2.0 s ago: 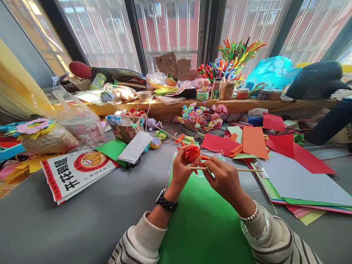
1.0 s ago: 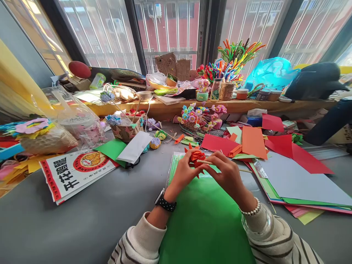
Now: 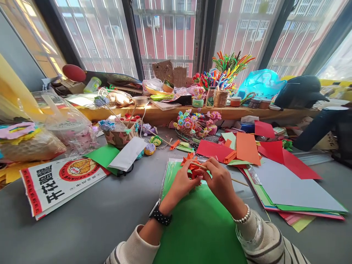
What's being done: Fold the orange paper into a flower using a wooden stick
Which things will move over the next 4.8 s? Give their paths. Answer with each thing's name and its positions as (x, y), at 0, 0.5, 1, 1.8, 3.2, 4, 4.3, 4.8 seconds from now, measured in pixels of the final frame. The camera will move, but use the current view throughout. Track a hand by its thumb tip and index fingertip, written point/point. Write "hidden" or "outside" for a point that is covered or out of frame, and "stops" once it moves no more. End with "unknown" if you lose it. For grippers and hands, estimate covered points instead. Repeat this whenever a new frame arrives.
orange paper flower: (193, 165) (194, 166) (194, 166) (192, 163) (201, 171) (199, 169) (198, 170) (195, 168)
thin wooden stick: (219, 174) (220, 174) (220, 175) (225, 174) (222, 173) (221, 172) (220, 173) (225, 167)
left hand: (201, 177)/(199, 163) (200, 177)/(199, 164) (202, 178)/(199, 163) (199, 171)/(194, 156) (199, 180)/(200, 163) (198, 178)/(200, 160) (198, 180)/(198, 166) (195, 177)/(196, 160)
right hand: (200, 168)/(199, 170) (197, 171)/(199, 172) (198, 168)/(200, 171) (203, 169)/(202, 165) (204, 178)/(199, 162) (204, 174)/(200, 162) (203, 175)/(200, 168) (208, 168)/(207, 156)

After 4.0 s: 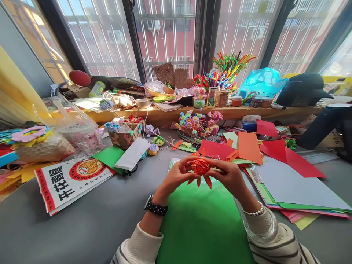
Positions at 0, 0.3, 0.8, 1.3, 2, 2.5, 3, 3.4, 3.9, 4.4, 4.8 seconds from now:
orange paper flower: (201, 168) (200, 169) (197, 167) (197, 165) (199, 153) (202, 153) (202, 152) (190, 157) stops
thin wooden stick: (223, 171) (222, 171) (226, 166) (228, 165) (226, 165) (226, 162) (229, 162) (222, 175) (223, 172) (219, 171) (224, 167)
left hand: (200, 177)/(201, 160) (200, 178)/(200, 165) (198, 176)/(198, 159) (194, 177)/(193, 149) (194, 167)/(189, 149) (193, 164)/(192, 154) (190, 158)/(191, 151) (197, 164)/(198, 159) (190, 158)/(193, 157) (195, 160)/(194, 156) (193, 159)/(194, 156)
right hand: (206, 173)/(202, 161) (205, 174)/(202, 167) (210, 167)/(209, 155) (214, 162)/(214, 164) (214, 160)/(216, 164) (216, 158)/(218, 160) (218, 158)/(220, 163) (204, 169)/(205, 172) (204, 170)/(205, 162) (206, 166)/(202, 167) (213, 162)/(208, 162)

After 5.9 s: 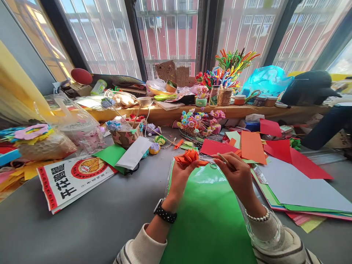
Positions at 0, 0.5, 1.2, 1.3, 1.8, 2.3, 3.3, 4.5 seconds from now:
orange paper flower: (190, 158) (196, 161) (208, 155) (206, 154) (202, 153) (202, 152) (200, 152) (200, 154)
thin wooden stick: (229, 164) (225, 174) (222, 167) (221, 169) (224, 174) (226, 174) (225, 175) (223, 172)
left hand: (198, 161)/(193, 156) (203, 167)/(194, 157) (200, 166)/(196, 164) (201, 165)/(207, 175) (205, 169)/(204, 157) (207, 173)/(205, 156) (203, 170)/(202, 157) (203, 169)/(201, 157)
right hand: (216, 161)/(213, 158) (208, 170)/(201, 166) (219, 164)/(213, 158) (217, 165)/(213, 158) (209, 170)/(203, 165) (208, 170)/(203, 165) (206, 171)/(200, 164) (208, 170)/(203, 169)

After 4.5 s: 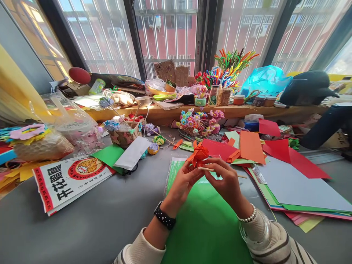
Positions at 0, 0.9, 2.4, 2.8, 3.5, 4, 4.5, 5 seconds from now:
orange paper flower: (199, 154) (196, 154) (201, 179) stops
left hand: (201, 169)/(199, 157) (199, 165)/(195, 162) (203, 172)/(200, 170) (203, 175)/(202, 175) stops
right hand: (206, 170)/(202, 169) (206, 168)/(201, 163) (206, 170)/(208, 171) (204, 172)/(204, 172) (205, 175)/(204, 171) (207, 174)/(205, 172) (206, 175)/(206, 173) (206, 173)/(206, 175)

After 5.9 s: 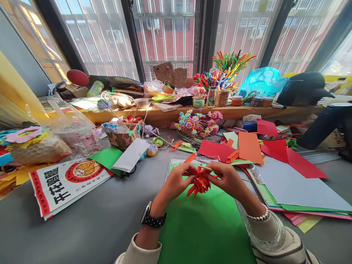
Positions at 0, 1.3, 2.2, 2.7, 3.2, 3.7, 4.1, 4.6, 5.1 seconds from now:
orange paper flower: (200, 182) (198, 181) (197, 174) (198, 174) (197, 185) (196, 182) (196, 180) (196, 163) (199, 161)
thin wooden stick: (217, 173) (219, 174) (224, 173) (224, 172) (220, 177) (220, 178) (221, 178) (225, 164) (220, 167)
left hand: (198, 177)/(199, 175) (195, 175)/(196, 176) (205, 185)/(202, 167) (203, 183)/(202, 167) (199, 175)/(200, 174) (197, 175)/(196, 174) (199, 173)/(196, 173) (192, 167)/(194, 165) (196, 172)/(199, 173)
right hand: (204, 174)/(202, 176) (202, 175)/(203, 177) (207, 170)/(202, 165) (207, 170)/(202, 168) (203, 177)/(198, 177) (203, 178)/(200, 177) (205, 178)/(203, 179) (212, 165)/(209, 162) (207, 164)/(207, 168)

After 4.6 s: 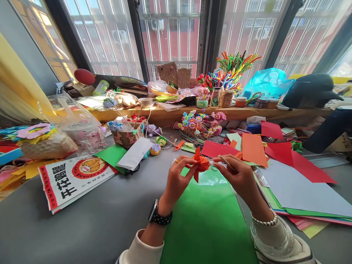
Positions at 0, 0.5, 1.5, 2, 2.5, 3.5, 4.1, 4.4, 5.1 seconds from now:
thin wooden stick: (230, 165) (224, 167) (224, 169) (226, 166) (223, 171) stops
left hand: (196, 166)/(198, 165) (200, 172)/(203, 173) (203, 168)/(199, 161) (204, 169)/(199, 159) (211, 177)/(204, 156) (210, 174)/(200, 157) (209, 173)/(200, 157) stops
right hand: (216, 165)/(213, 163) (211, 164)/(211, 168) (211, 167)/(208, 167) (213, 165)/(211, 168) (210, 169)/(208, 171) (209, 164)/(207, 168) (208, 165)/(207, 169) (210, 164)/(209, 168) (212, 167)/(208, 172)

